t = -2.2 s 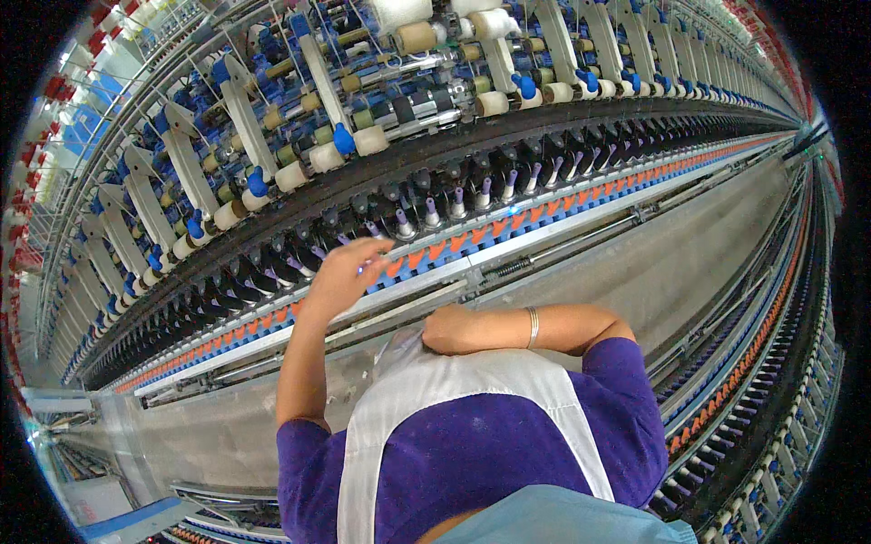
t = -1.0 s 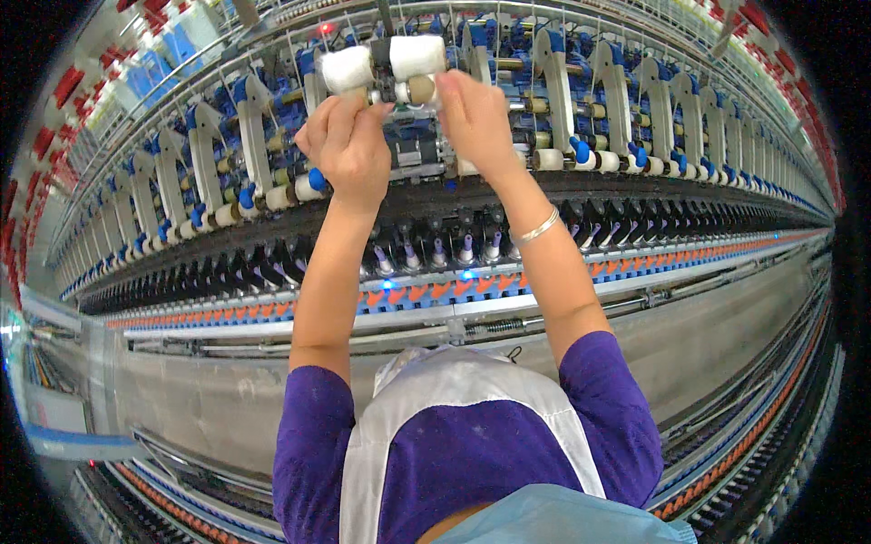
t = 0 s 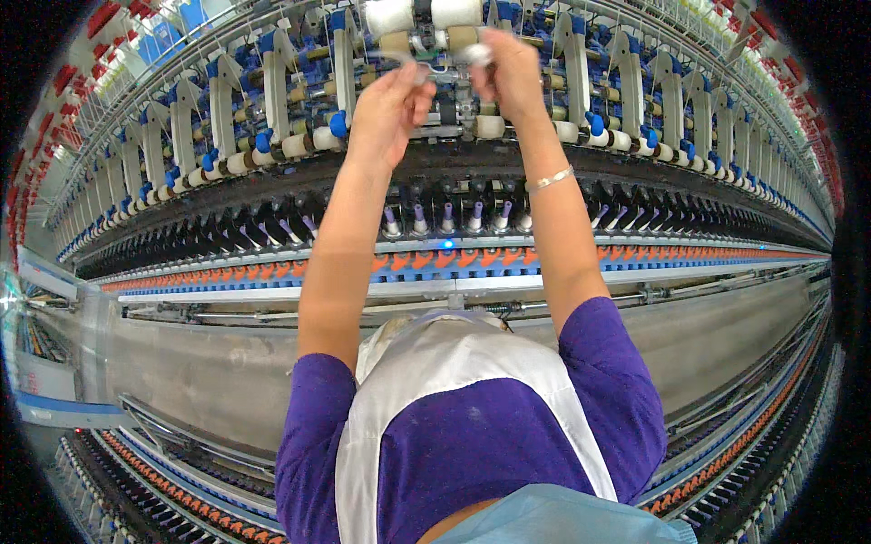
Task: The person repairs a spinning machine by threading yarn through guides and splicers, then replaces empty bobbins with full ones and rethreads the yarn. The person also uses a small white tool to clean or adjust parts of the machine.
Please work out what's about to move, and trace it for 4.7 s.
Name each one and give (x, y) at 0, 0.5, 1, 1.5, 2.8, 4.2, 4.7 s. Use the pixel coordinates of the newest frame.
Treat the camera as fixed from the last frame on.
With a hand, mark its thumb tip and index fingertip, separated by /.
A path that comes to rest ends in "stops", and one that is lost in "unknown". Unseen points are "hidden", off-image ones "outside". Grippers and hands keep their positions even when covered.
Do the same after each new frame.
white fiber wad: (475, 56) (455, 105) (497, 104) (487, 133) hidden hidden hidden
left hand: (411, 66)/(428, 76) (456, 118)/(453, 125) (429, 52)/(435, 37) (428, 75)/(429, 69) (413, 300)/(418, 294) (398, 152)/(410, 145) (401, 162)/(412, 154)
right hand: (495, 35)/(483, 57) (468, 116)/(463, 122) (502, 109)/(488, 117) (475, 149)/(468, 155) (445, 318)/(444, 327) (446, 71)/(425, 81) (437, 68)/(437, 76)

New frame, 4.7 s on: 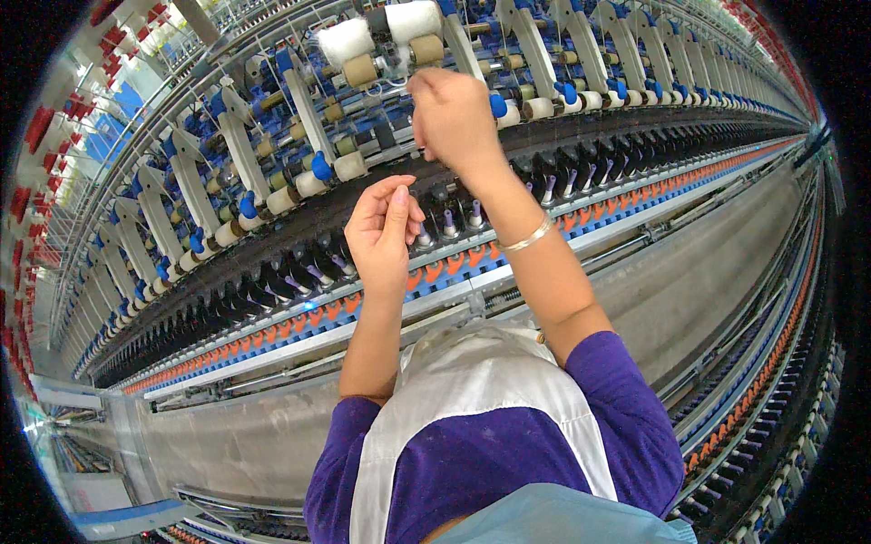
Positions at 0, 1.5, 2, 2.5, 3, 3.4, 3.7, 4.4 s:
thin metal hook tool: (403, 86) (413, 79) (509, 100) (433, 129) (405, 74) (494, 115) (514, 119) (394, 94)
wispy white fiber tuft: (400, 63) (400, 63) (480, 80) (405, 90) (385, 144) (400, 89) (403, 97) (342, 202)
left hand: (401, 189)/(409, 178) (412, 184)/(421, 175) (393, 73)/(396, 71) (412, 108)/(403, 106) (368, 136)/(382, 126) (394, 90)/(389, 81) (395, 76)/(392, 73) (323, 168)/(349, 199)
right hand: (408, 83)/(409, 91) (442, 71)/(433, 81) (531, 110)/(506, 125) (447, 139)/(448, 143) (407, 82)/(404, 94) (495, 87)/(483, 115) (532, 125)/(511, 142) (401, 107)/(396, 111)

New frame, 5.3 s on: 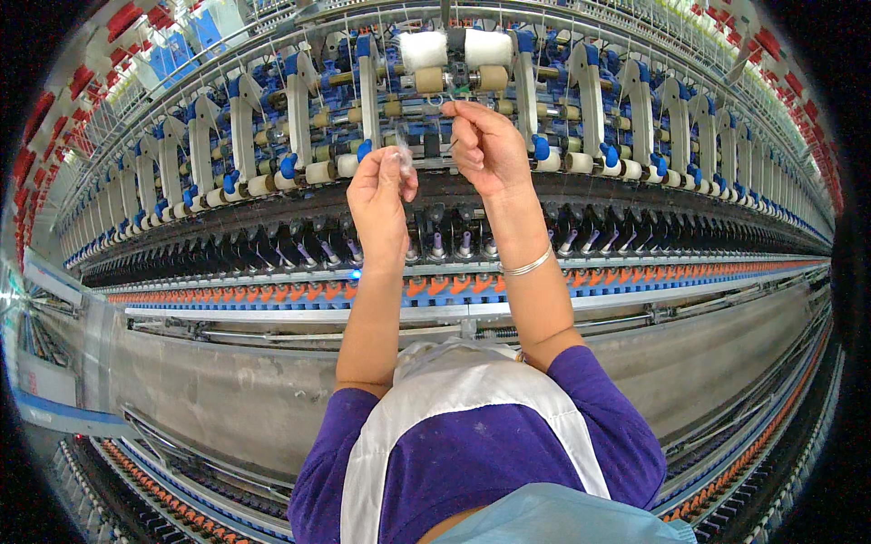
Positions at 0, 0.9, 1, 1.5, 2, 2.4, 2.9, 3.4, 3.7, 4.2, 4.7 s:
thin metal hook tool: (441, 103) (480, 144) (467, 135) hidden hidden hidden hidden hidden hidden hidden hidden
wispy white fiber tuft: (403, 160) (412, 83) (428, 82) (366, 186) hidden hidden hidden hidden hidden hidden hidden
left hand: (391, 153)/(403, 153) (434, 92)/(434, 81) (433, 92)/(438, 81) (357, 203)/(368, 199) (331, 366)/(324, 340) (438, 50)/(420, 28) (410, 37)/(388, 32) (404, 27)/(409, 34) (407, 21)/(412, 25) (390, 28)/(392, 29) (365, 16)/(372, 6)
right hand: (459, 102)/(441, 113) (487, 145)/(479, 152) (480, 134)/(470, 143) (454, 238)/(454, 241) (450, 370)/(451, 362) (459, 360)/(461, 354) (475, 29)/(496, 37) (489, 35)/(506, 47) (474, 26)/(498, 38) (473, 24)/(501, 43) (453, 43)/(467, 24)

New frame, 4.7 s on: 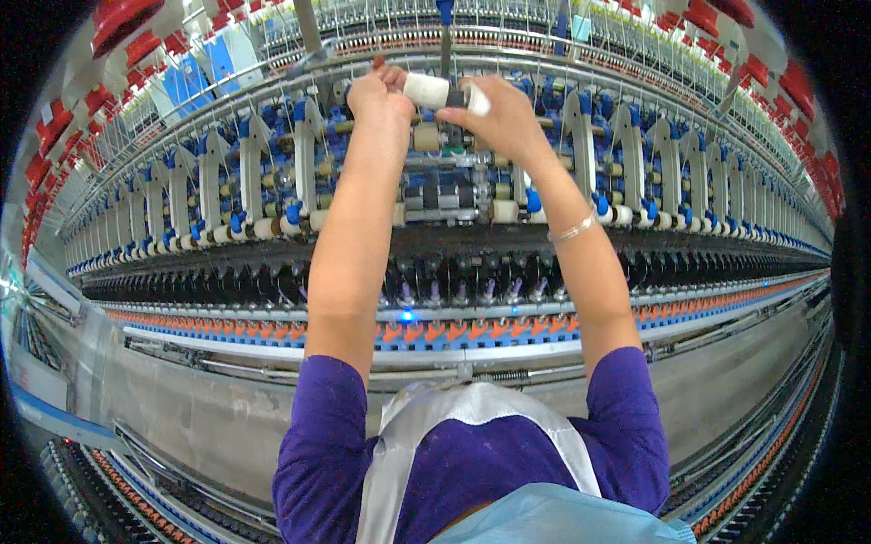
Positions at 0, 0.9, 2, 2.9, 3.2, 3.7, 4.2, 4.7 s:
white double roller: (456, 95) (538, 229) (481, 231) (436, 282) (431, 287) (422, 297) (473, 310) (459, 71)
left hand: (370, 67)/(377, 57) (569, 204)/(552, 195) (462, 220)/(441, 202) (409, 252)/(404, 243) (403, 258)/(399, 254) (400, 266)/(389, 264) (426, 306)/(434, 304) (424, 409)/(412, 403)
right hand: (451, 98)/(465, 78) (566, 184)/(545, 159) (507, 248)/(518, 243) (438, 313)/(445, 310) (435, 316)/(437, 319) (436, 314)/(432, 323) (488, 352)/(471, 319) (458, 77)/(471, 84)

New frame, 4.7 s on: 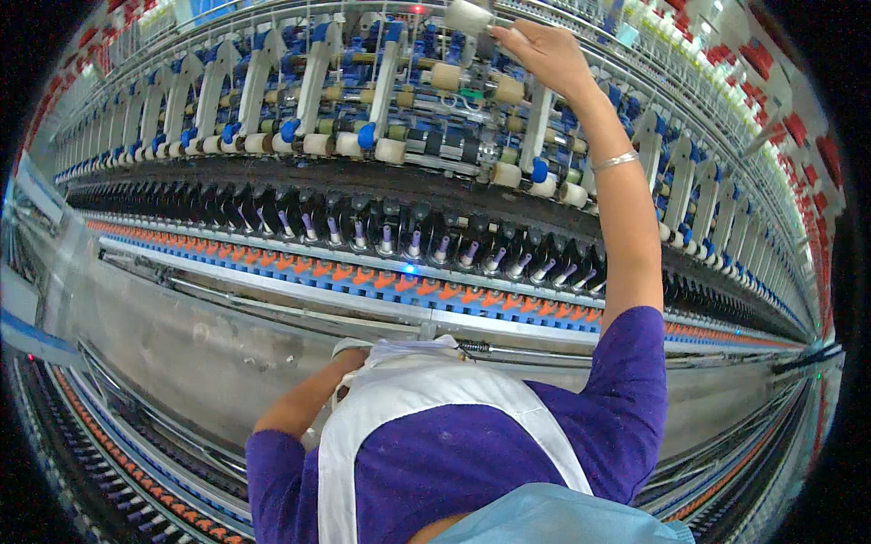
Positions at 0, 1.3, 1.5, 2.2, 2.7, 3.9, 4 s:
white double roller: (498, 26) (492, 62) (492, 62) (492, 62) hidden hidden hidden
grey pressure arm with blue knob: (487, 41) (487, 41) (487, 41) (490, 28) (468, 78) (386, 91) (386, 91)
left hand: (381, 360)/(371, 351) (449, 146)/(445, 142) (415, 286)/(426, 273) (453, 183)/(442, 146) (452, 117)/(455, 88) (451, 76)/(455, 73) (450, 73)/(456, 66)
right hand: (496, 30)/(507, 42) (469, 167)/(467, 156) (466, 313)/(452, 299) outside (443, 118)/(446, 110) (512, 43)/(508, 33) (528, 39)/(528, 31)

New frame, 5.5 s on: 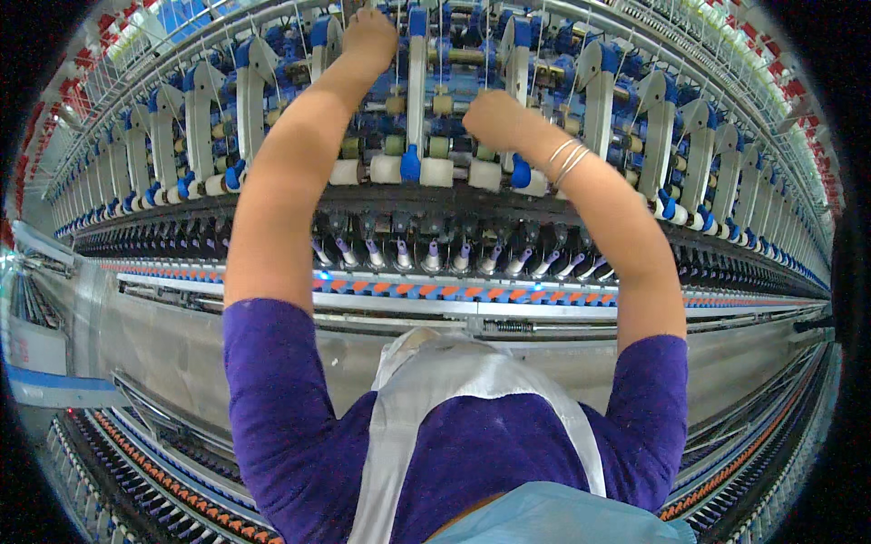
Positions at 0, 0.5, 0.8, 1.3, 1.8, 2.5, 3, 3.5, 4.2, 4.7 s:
left hand: (376, 21)/(380, 4) (374, 56)/(381, 53) (359, 133)/(364, 134) (366, 136)/(372, 133) (382, 130)/(387, 130) (436, 299)/(433, 300) (459, 318)/(457, 316) (478, 352)/(475, 351) (385, 356)/(386, 358) (446, 316)/(448, 322)
right hand: (485, 130)/(490, 132) (478, 133)/(462, 128) (439, 109)/(436, 110) (437, 127)/(439, 136) (578, 136)/(579, 131) (580, 133)/(587, 145) (596, 128)/(582, 139) (603, 73)/(597, 54) (594, 145)/(584, 141) (588, 145)/(583, 150)

